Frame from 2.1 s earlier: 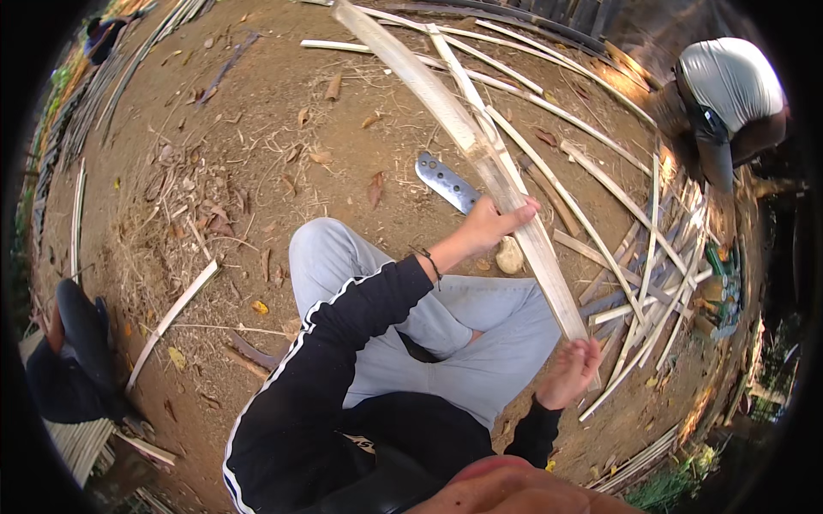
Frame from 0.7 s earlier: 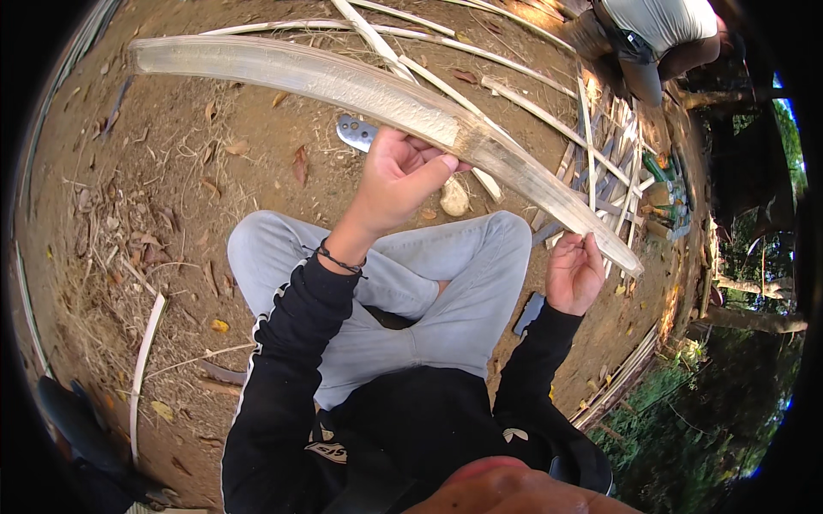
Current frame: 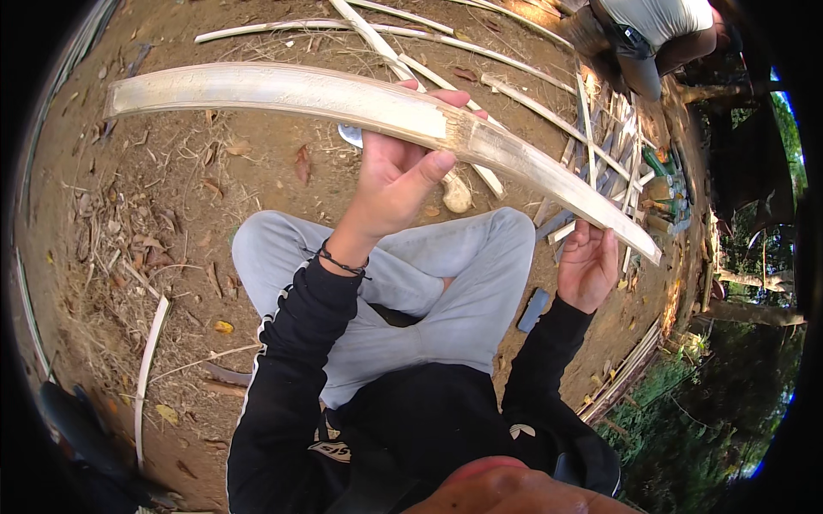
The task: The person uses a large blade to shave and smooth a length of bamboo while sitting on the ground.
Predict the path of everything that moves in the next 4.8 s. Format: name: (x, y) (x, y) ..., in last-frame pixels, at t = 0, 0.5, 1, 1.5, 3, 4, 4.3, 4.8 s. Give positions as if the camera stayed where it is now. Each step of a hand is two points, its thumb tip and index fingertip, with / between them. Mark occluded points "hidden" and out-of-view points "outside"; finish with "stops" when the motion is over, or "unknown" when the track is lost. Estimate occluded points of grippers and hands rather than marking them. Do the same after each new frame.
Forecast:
short pale bamboo slat: (431, 122) (442, 130) (442, 142) (432, 155) (521, 157) (639, 232) (623, 202) (623, 202)
left hand: (453, 156)/(420, 77) (441, 157)/(413, 92) (425, 161)/(412, 90) (408, 174)/(414, 111) (277, 98)/(289, 103) (326, 100)/(330, 103) (324, 105)/(326, 109) (335, 105)/(335, 111)
right hand: (614, 233)/(608, 205) (614, 239)/(604, 214) (606, 242)/(608, 209) (612, 250)/(609, 214) (609, 266)/(587, 250) (598, 325)/(598, 301) (550, 211)/(540, 205) (479, 187)/(491, 180)

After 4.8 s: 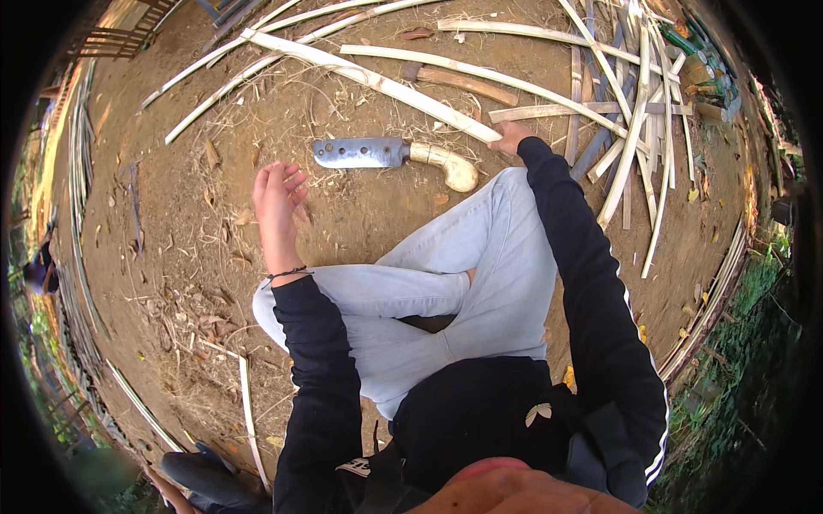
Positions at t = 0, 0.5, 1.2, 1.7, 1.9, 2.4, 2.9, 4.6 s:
bamboo slat with dark back: (373, 80) (364, 53) (323, 150) (225, 92) (221, 85) (204, 102) (189, 226) (103, 277)
left hand: (277, 163)/(286, 163) (303, 164)/(307, 166) (349, 157)/(345, 153) (246, 155)/(221, 157) (251, 159)/(235, 161) (253, 169)/(242, 171) (189, 232)/(166, 243) unknown
right hand: (490, 146)/(503, 131) (512, 103)/(516, 98) (410, 329)/(412, 305) (409, 292)/(403, 268) (391, 272)/(383, 245) (403, 268)/(399, 245) (435, 220)/(438, 196) (416, 167)/(416, 145)

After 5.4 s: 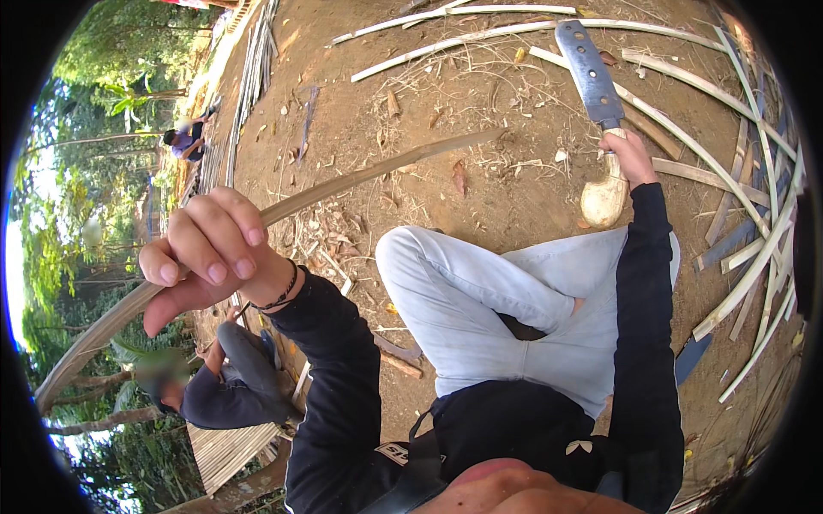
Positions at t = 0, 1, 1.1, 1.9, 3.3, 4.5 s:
bamboo slat with dark back: (302, 199) (362, 194) (353, 201) (358, 201) (413, 317) (431, 307)
machete with perforated blade: (606, 113) (576, 153) (568, 152) (590, 120) (477, 313) (468, 342)
left hand: (151, 331)/(159, 273) (168, 321)/(202, 276) (169, 322)/(204, 273) (169, 327)/(231, 257) (316, 428)/(349, 402) (322, 432)/(356, 405)
right hand: (605, 139)/(604, 144) (582, 164)/(603, 150) (566, 178)/(589, 167) (593, 160)/(588, 105) (554, 338)/(524, 313) (567, 353)/(536, 321)

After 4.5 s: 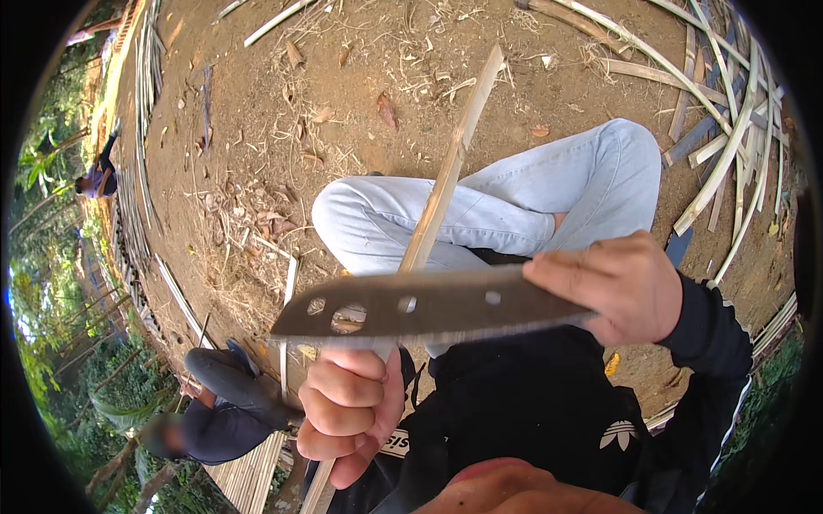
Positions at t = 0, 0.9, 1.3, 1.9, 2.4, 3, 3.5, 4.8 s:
bamboo slat with dark back: (406, 274) (394, 274) (348, 257) (349, 259) (355, 281) (363, 320) (347, 305) (326, 262)
machete with perforated blade: (469, 303) (497, 154) (451, 204) (412, 304) (419, 328) (442, 274) (444, 228) (429, 226)
left hand: (338, 486)/(361, 436) (319, 485)/(336, 431) (255, 415)/(261, 377) (280, 425)/(250, 384) (298, 442)/(242, 400) (306, 459)/(246, 417) (294, 475)/(235, 415) (217, 443)/(203, 371)
right hand: (587, 282)/(544, 253) (568, 206)/(544, 169) (527, 232)/(497, 204) (525, 303)/(484, 278) (541, 319)/(498, 289) (563, 307)/(526, 269) (549, 276)/(516, 232) (553, 230)/(517, 185)

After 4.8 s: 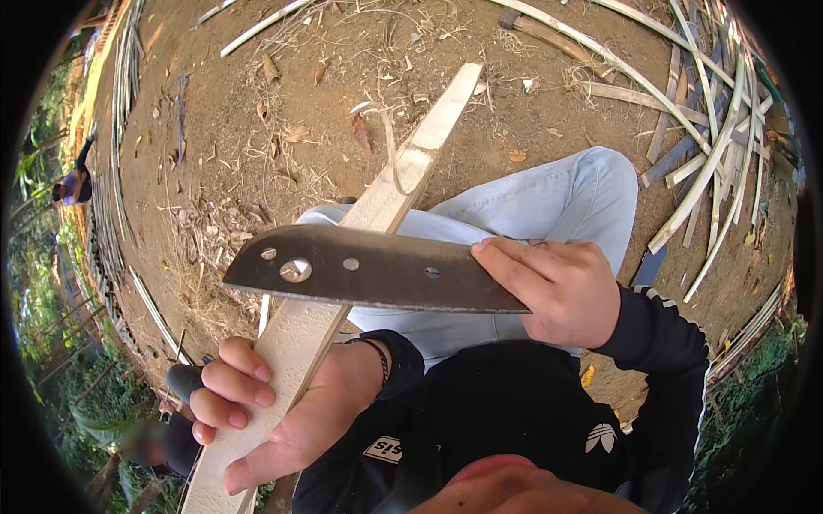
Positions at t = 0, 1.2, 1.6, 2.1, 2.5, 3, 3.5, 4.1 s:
bamboo slat with dark back: (312, 315) (278, 298) (289, 292) (290, 336) (342, 316) (344, 319) (341, 327) (348, 320)
machete with perforated blade: (411, 272) (360, 250) (407, 172) (365, 283) (408, 232) (416, 222) (397, 273) (417, 213)
left hand: (226, 491)/(205, 430) outside/(161, 453) outside/(174, 465) outside/(196, 482) outside/(284, 511) outside/(289, 499) outside/(293, 489) (327, 512)/(300, 480)
right hand: (533, 272)/(500, 231) (459, 250)/(432, 212) (476, 224)/(454, 188) (487, 278)/(443, 241) (502, 280)/(468, 246) (499, 259)/(472, 224) (491, 273)/(464, 243) (491, 242)/(467, 211)

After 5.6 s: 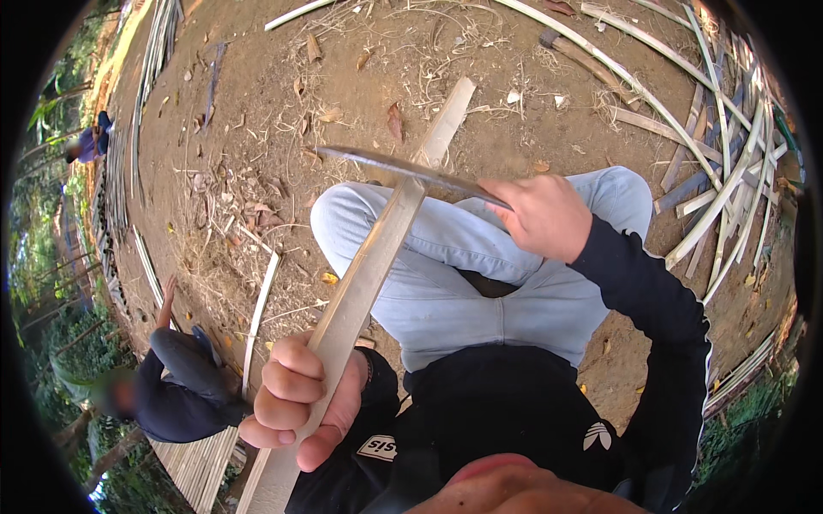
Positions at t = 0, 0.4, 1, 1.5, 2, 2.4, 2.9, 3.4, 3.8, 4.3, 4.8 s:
bamboo slat with dark back: (368, 272) (336, 269) (354, 280) (344, 278) (342, 266) (339, 267) (302, 245) (308, 238) (298, 237) (292, 221) (274, 194)
machete with perforated blade: (444, 180) (408, 207) (420, 215) (415, 223) (405, 214) (403, 217) (421, 166) (399, 183) (396, 182) (417, 147) (468, 105)
left hand: (314, 474)/(293, 434) (245, 430)/(243, 396) (256, 447)/(255, 412) (249, 444)/(249, 409) (245, 438)/(244, 401) (232, 427)/(233, 394) (179, 389)/(192, 358) (170, 390)/(182, 352) (158, 382)/(171, 349) (134, 367)/(154, 336) (104, 314)/(119, 294)
right hand: (492, 226)/(482, 196) (478, 232)/(454, 200) (488, 256)/(473, 228) (488, 248)/(474, 217) (483, 236)/(470, 207) (484, 231)/(467, 205) (482, 199)/(460, 169) (473, 191)/(453, 168) (470, 178)/(448, 157) (480, 148)/(465, 131) (506, 121)/(499, 112)

